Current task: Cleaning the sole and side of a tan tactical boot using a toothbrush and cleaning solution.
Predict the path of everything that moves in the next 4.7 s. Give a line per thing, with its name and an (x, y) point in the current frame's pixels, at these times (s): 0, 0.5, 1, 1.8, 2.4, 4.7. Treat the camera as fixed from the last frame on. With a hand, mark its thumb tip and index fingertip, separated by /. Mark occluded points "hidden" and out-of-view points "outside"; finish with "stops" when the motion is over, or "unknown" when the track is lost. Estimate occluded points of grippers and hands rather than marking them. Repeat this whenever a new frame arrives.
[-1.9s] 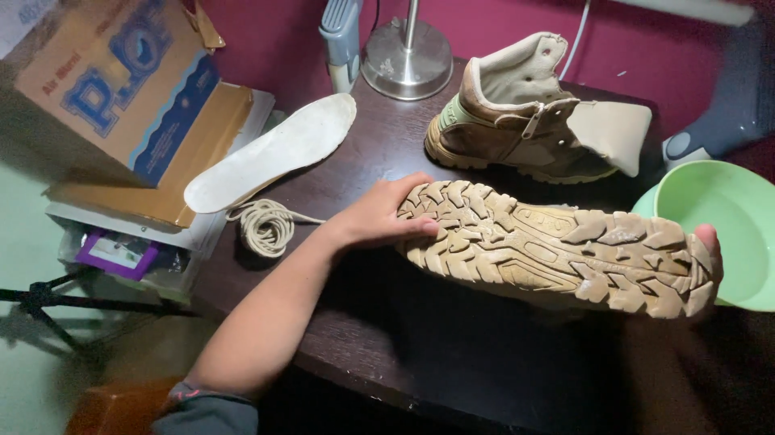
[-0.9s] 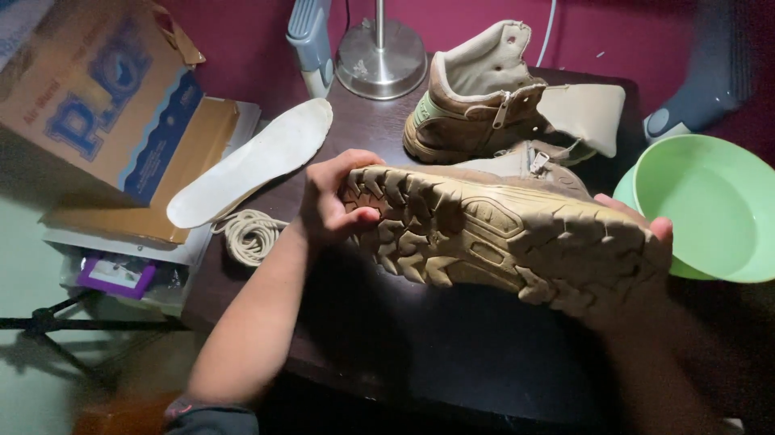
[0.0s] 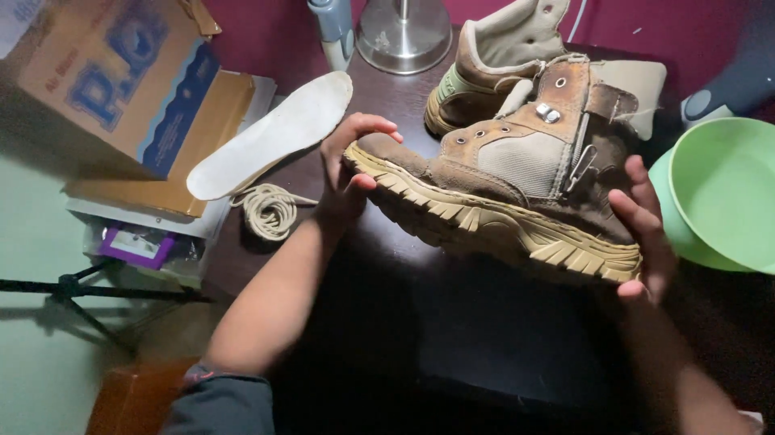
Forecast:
tan tactical boot: (518, 179) (494, 183) (501, 186) (508, 186) (498, 189) (491, 212)
left hand: (362, 184)/(388, 126) (356, 162)/(384, 147) (279, 158)/(353, 146) (367, 195)/(389, 171) (347, 165)/(381, 177) (450, 215)/(454, 141)
right hand: (628, 291)/(616, 198) (558, 282)/(607, 195) (516, 276)/(596, 205) (537, 265)/(598, 207) (525, 270)/(583, 218) (611, 255)/(569, 192)

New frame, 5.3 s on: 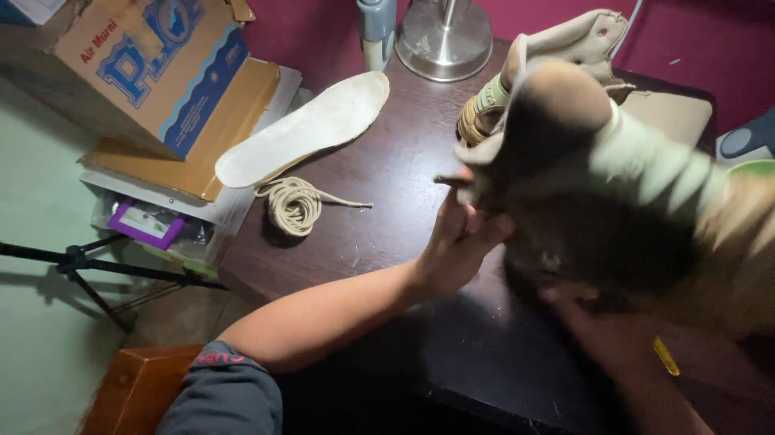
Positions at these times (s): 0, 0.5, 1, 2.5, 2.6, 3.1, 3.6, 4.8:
tan tactical boot: (618, 199) (622, 210) (556, 208) (526, 218) (525, 222) (511, 252) (494, 251) (516, 249)
left hand: (509, 216)/(501, 183) (514, 228)/(495, 191) (461, 319)/(484, 205) (442, 235)/(412, 226) (454, 211)/(425, 202) (463, 247)/(468, 222) (441, 199)/(485, 186) (555, 325)/(515, 218)
right hand: (547, 294)/(597, 268) (571, 270)/(611, 233) (567, 259)/(648, 239) (605, 289)/(615, 222) (578, 298)/(592, 226) (593, 316)/(634, 256) (565, 245)/(563, 232) (581, 268)/(570, 259)

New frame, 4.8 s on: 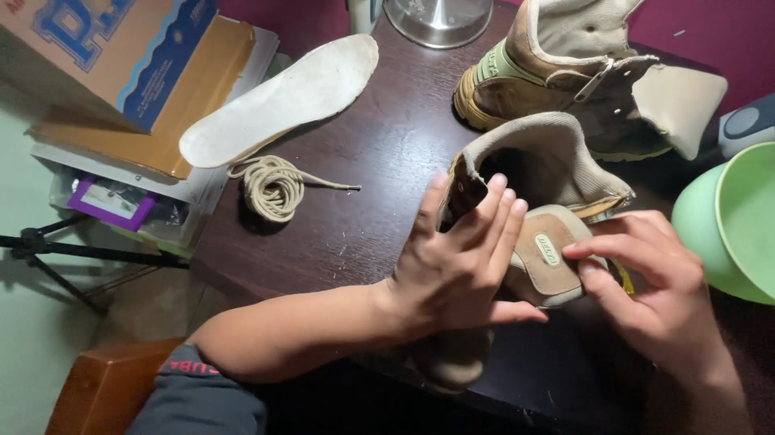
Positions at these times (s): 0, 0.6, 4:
tan tactical boot: (515, 242) (516, 249) (510, 224)
yellow toothbrush: (624, 278) (624, 278) (600, 243)
left hand: (555, 326)/(516, 208) (548, 332)/(507, 225) (520, 318)/(512, 209)
right hand: (584, 262)/(572, 253) (719, 293)/(710, 275) (654, 248)/(650, 224)

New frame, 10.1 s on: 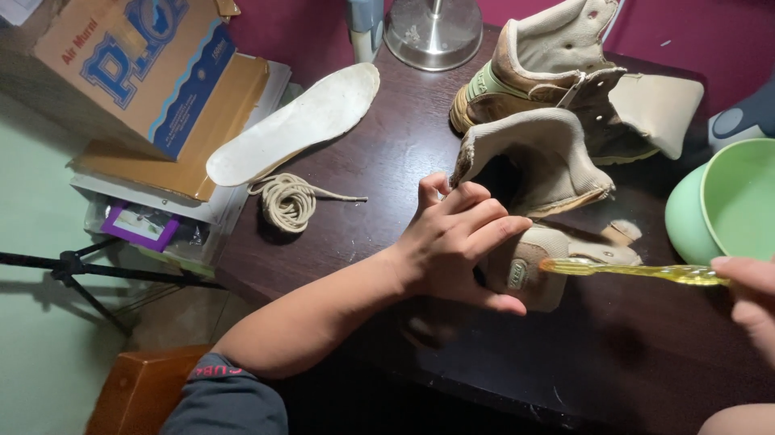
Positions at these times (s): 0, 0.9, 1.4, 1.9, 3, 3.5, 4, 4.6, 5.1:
tan tactical boot: (515, 227) (513, 220) (516, 222) (513, 217) (514, 214) (517, 213) (514, 210) (522, 212) (523, 217)
yellow toothbrush: (648, 272) hidden hidden hidden (629, 261) (601, 256) (673, 223) (607, 250) (611, 234)
left hand: (529, 317)/(522, 227) (528, 313)/(516, 223) (535, 308)/(520, 218) (520, 301)/(517, 211) (534, 277)/(528, 205) (540, 248)/(530, 203) (535, 240)/(525, 200) (528, 242)/(521, 204) (518, 277)/(523, 221)

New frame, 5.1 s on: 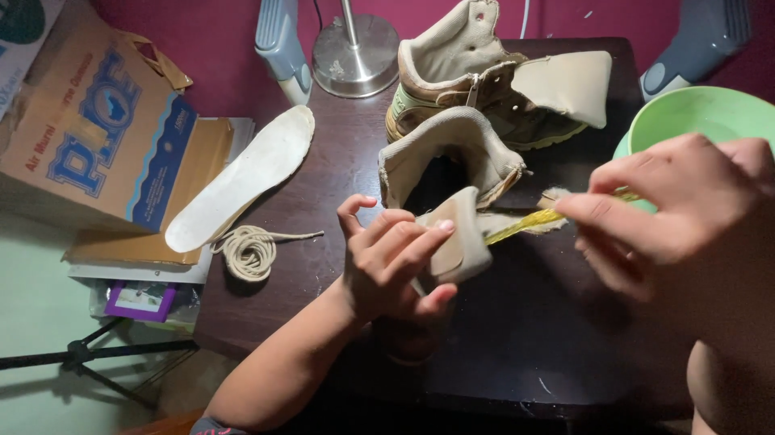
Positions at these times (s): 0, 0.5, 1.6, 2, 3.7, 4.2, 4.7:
tan tactical boot: (446, 224) (430, 226) (430, 229) (435, 227) (457, 269) (445, 274) (440, 290)
yellow toothbrush: (533, 221) (599, 222) (456, 276) (444, 253) (608, 230) (542, 146) (521, 199)
left hand: (453, 282)/(446, 227) (395, 302)/(384, 277) (364, 315)/(388, 284) (366, 315)/(389, 278) (430, 230)/(438, 219) (437, 220)/(412, 188) (429, 215)/(426, 197)
right hand: (583, 215)/(564, 206) (683, 203)/(726, 222) (501, 256)/(475, 255) (491, 231)/(466, 230) (692, 214)/(673, 207) (522, 206)/(540, 167) (550, 250)/(557, 236)

